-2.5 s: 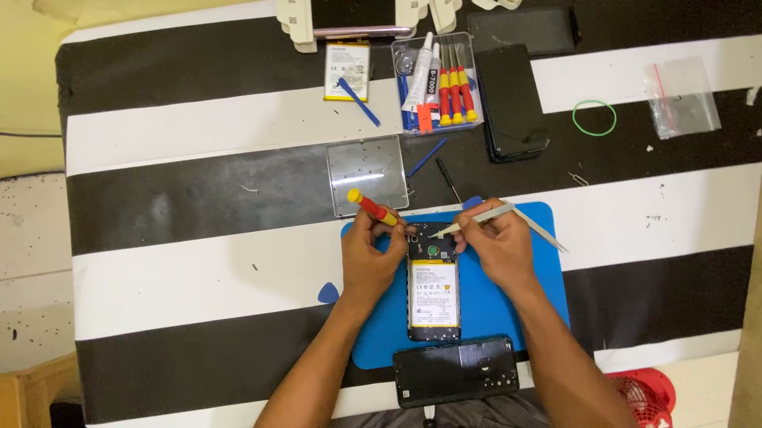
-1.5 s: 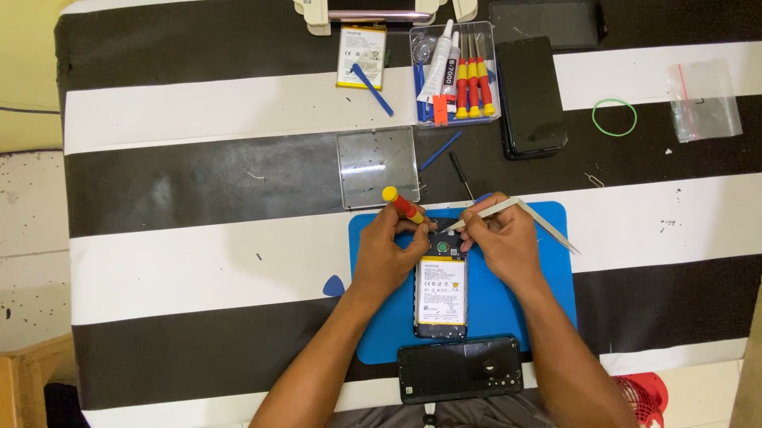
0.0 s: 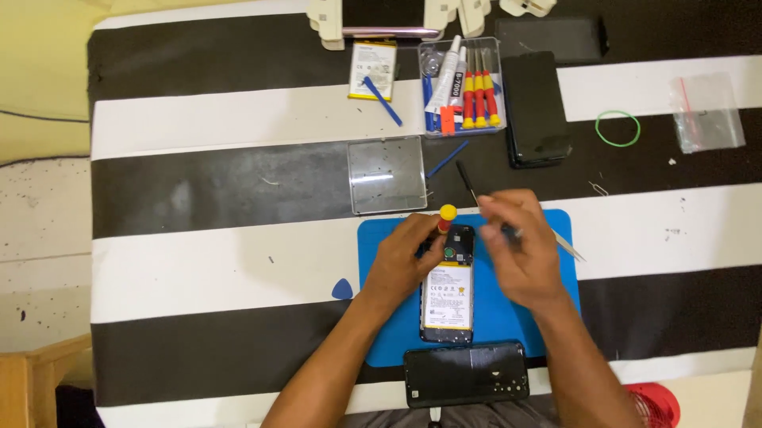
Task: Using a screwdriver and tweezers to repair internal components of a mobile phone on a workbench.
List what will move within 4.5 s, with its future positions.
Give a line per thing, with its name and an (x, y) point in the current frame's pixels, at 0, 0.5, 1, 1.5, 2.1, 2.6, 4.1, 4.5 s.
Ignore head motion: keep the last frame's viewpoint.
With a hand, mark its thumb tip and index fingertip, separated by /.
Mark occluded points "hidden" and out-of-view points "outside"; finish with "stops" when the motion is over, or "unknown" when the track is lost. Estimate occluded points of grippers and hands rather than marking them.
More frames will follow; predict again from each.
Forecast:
red and yellow screwdriver: (444, 222) (456, 222) (460, 228) (452, 221) (455, 221) (460, 220) (457, 228) (415, 215)
left hand: (445, 238)/(448, 222) (442, 240)/(443, 215) (388, 208)/(396, 198) (387, 207)/(397, 198) (386, 208)/(395, 195) (386, 207)/(394, 195) (386, 208)/(394, 196) (415, 233)/(420, 239)
right hand: (489, 223)/(481, 199) (452, 224)/(455, 210) (451, 235)/(463, 214) (450, 225)/(448, 206) (449, 226)/(454, 200) (446, 232)/(463, 205) (448, 228)/(463, 211) (411, 237)/(412, 221)

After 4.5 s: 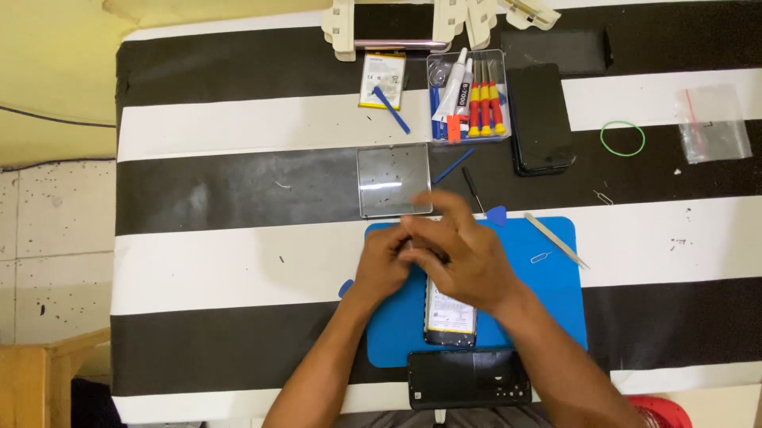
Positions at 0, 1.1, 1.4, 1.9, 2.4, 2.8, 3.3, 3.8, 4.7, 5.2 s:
red and yellow screwdriver: (423, 218) (320, 184) (333, 183) (345, 186) stops
metal tweezers: hidden hidden (444, 200) (453, 184) (461, 172) (448, 178) (447, 179) (446, 179) (434, 188) (441, 176)
clear plastic lid with screws: (395, 181) (395, 179) (415, 183) (430, 182) stops
thin blue plastic pry tool: (452, 166) (452, 166) (463, 165) (471, 157) stops
left hand: (422, 235)/(426, 242) (348, 191)/(355, 190) (360, 192)/(368, 197) (366, 195)/(373, 203) stops
right hand: (417, 238)/(419, 223) (447, 169)/(442, 191) (441, 206)/(441, 216) (460, 188)/(456, 190) (440, 175)/(434, 173) (433, 176)/(427, 181) (432, 178)/(427, 185) (430, 177)/(426, 184) (422, 189)/(428, 205) (430, 174)/(430, 188)

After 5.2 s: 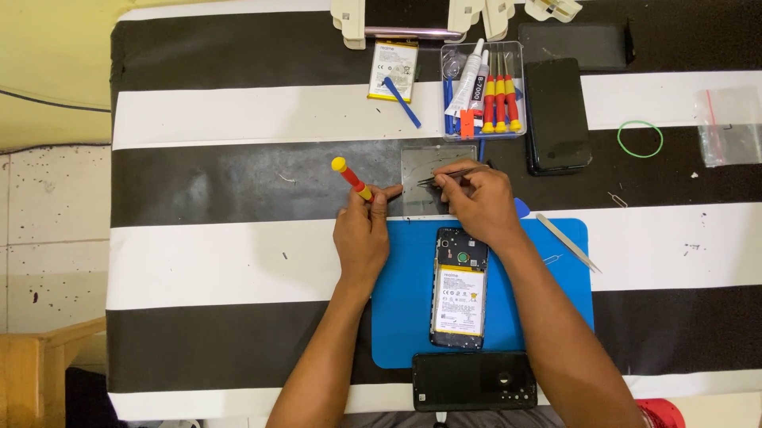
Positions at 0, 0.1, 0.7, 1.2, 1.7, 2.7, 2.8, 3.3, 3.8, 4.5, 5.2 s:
red and yellow screwdriver: (354, 180) (353, 180) (354, 179) (354, 180) (355, 180) (355, 179) (355, 179) (354, 180) (355, 180) (355, 180) (367, 203)
metal tweezers: (450, 175) (450, 175) (459, 174) (449, 184) (446, 186) (448, 182) (448, 182) (447, 183) (448, 181) (447, 183) (490, 202)
right hand: (439, 172)/(439, 187) (440, 173)/(437, 180) (448, 173)/(442, 173) (435, 182)/(428, 185) (433, 182)/(426, 183) (436, 179)/(430, 179) (435, 180)/(429, 179) (435, 180)/(429, 180) (436, 179)/(429, 177) (435, 180)/(429, 180) (473, 199)/(468, 198)

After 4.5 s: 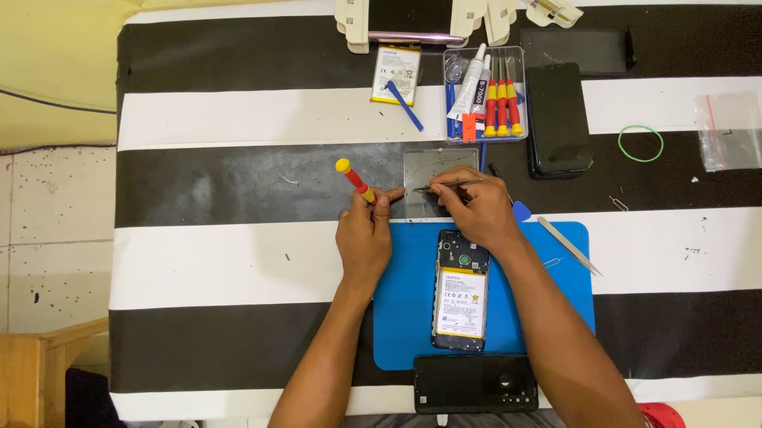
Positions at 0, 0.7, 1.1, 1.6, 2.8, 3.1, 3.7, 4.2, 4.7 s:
red and yellow screwdriver: (357, 182) (370, 205) (391, 228) (392, 219) (410, 228) stops
metal tweezers: (449, 185) (491, 205) (491, 270) (478, 266) (475, 264) (476, 265) (487, 255) stops
left hand: (380, 197)/(386, 203) (386, 203)/(391, 196) (408, 219)/(416, 224) (421, 218)/(419, 220) (436, 225)/(431, 225) (437, 226)/(432, 226) stops
right hand: (437, 182)/(431, 182) (474, 202)/(470, 200) (476, 258)/(470, 253) (460, 253)/(456, 249) (460, 253)/(454, 249) (460, 254)/(453, 250) (470, 245)/(461, 242) stops

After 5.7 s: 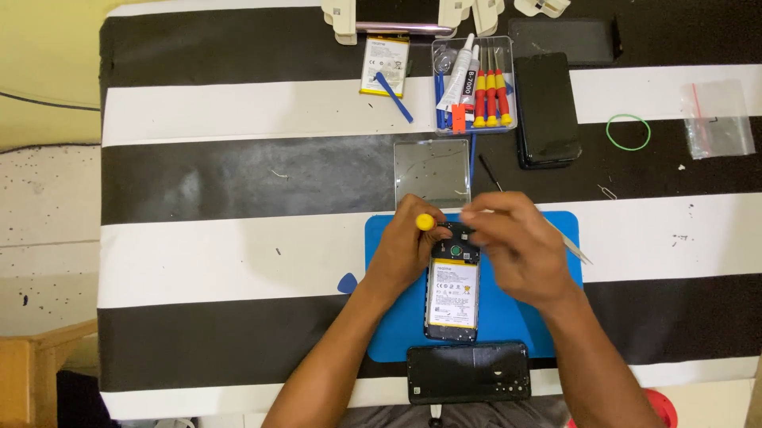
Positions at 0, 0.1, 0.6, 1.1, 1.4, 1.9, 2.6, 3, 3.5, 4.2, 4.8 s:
red and yellow screwdriver: (425, 224) (434, 221) (453, 213) (456, 207) (451, 214) (453, 209) (450, 208) (456, 207) (451, 207) (447, 204) (454, 200)
left hand: (449, 227)/(443, 221) (445, 224)/(443, 227) (417, 211)/(417, 191) (403, 198)/(411, 192) (448, 220)/(455, 205) (433, 213)/(430, 189) (373, 190)/(380, 179) stops
right hand: (477, 228)/(464, 218) (452, 228)/(428, 226) (441, 219)/(451, 200) (446, 206)/(451, 190) (447, 209)/(449, 201) (452, 207)/(451, 196) (445, 210)/(449, 191) (446, 211)/(457, 192) (445, 212)/(448, 192) (440, 216)/(452, 187) (451, 212)/(454, 181)

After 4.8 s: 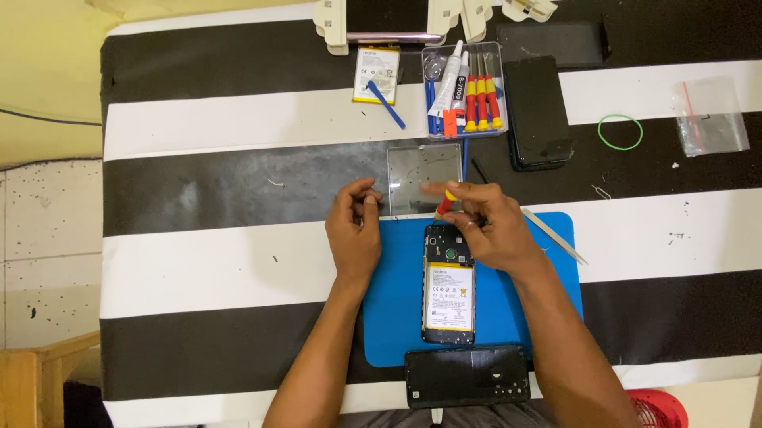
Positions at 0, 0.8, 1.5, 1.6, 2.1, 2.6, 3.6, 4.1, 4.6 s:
red and yellow screwdriver: (445, 204) (437, 212) (431, 214) (428, 213) (350, 175) (344, 182) (351, 181) stops
metal tweezers: hidden hidden hidden hidden (488, 203) (457, 177) (455, 172) (455, 173) (484, 187)
left hand: (367, 198)/(373, 185) (367, 198)/(371, 184) (429, 229)/(426, 198) (426, 225)/(424, 198) (371, 197)/(359, 177) (365, 198)/(358, 181) (371, 200)/(366, 182) stops
right hand: (443, 216)/(444, 185) (427, 222)/(428, 200) (423, 230)/(427, 202) (425, 232)/(425, 202) (506, 181)/(462, 192) (444, 175)/(438, 170) (446, 166)/(441, 169) (446, 166)/(439, 169) (470, 176)/(461, 179)

